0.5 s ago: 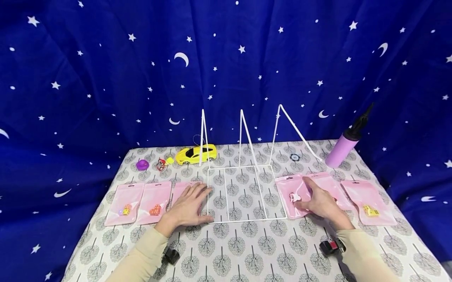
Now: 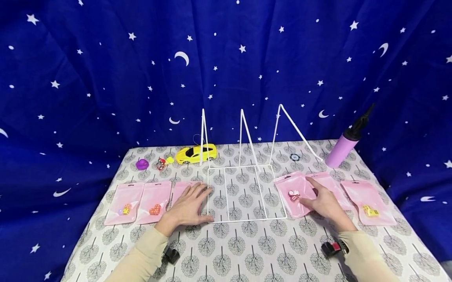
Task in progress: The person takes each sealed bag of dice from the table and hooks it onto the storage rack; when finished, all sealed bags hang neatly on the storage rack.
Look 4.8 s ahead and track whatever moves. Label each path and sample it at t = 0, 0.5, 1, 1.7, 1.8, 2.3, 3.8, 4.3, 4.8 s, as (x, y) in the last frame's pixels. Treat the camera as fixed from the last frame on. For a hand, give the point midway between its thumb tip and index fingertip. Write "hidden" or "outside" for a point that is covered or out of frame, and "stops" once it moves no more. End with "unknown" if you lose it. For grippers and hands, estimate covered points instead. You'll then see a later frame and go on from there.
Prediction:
pink bag of red dice: (297, 194) (301, 194) (310, 204) (318, 210) (322, 207) (330, 192) (297, 147) (286, 130) (285, 127)
right hand: (311, 188) (316, 187) (327, 199) (344, 211) (350, 209) (358, 192) (318, 147) (305, 130) (303, 133)

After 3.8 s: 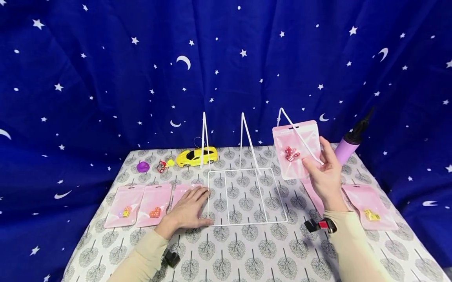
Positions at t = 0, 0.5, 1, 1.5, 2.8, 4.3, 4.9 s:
pink bag of red dice: (297, 150) (286, 133) (285, 130) (280, 124) stops
right hand: (318, 150) (305, 133) (304, 136) (312, 155) (337, 189) (337, 191) (334, 195)

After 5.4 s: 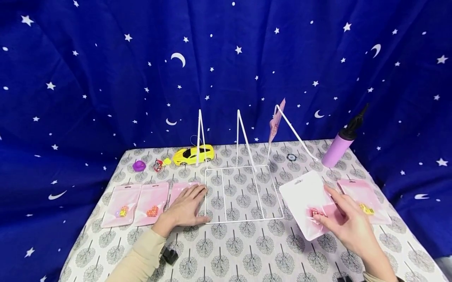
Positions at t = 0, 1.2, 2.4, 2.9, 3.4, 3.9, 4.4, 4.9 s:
pink bag of red dice: (309, 204) (324, 196) (319, 186) (308, 175) (293, 150) (285, 138) (279, 132) (278, 128)
right hand: (328, 204) (347, 199) (339, 187) (327, 175) (312, 150) (300, 136) (294, 128) (303, 135)

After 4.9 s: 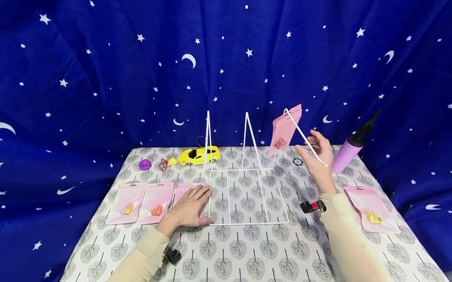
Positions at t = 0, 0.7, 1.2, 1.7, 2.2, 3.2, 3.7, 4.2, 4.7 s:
pink bag of yellow dice: (371, 209) (371, 209) (371, 209) (371, 209) (365, 208) (367, 209) (366, 209) (363, 210) (343, 206)
right hand: (311, 139) (345, 159) (366, 173) (372, 185) (377, 194) (380, 197) (382, 198) (377, 196) (353, 191)

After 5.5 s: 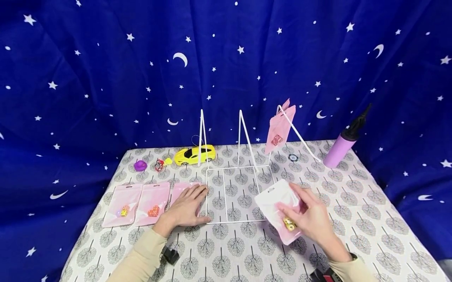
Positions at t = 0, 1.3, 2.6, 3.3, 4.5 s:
pink bag of yellow dice: (282, 211) (266, 193) (252, 165) (247, 140) (244, 130)
right hand: (293, 195) (285, 180) (273, 156) (268, 130) (265, 131)

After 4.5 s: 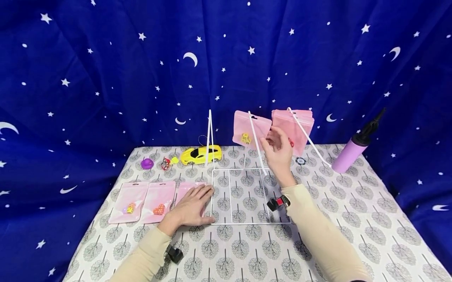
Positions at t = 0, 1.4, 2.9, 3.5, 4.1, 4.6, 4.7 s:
pink bag of yellow dice: (184, 192) (184, 192) (184, 192) (193, 203) (195, 202) (199, 201) (204, 203)
right hand: (274, 133) (293, 193) (290, 203) stops

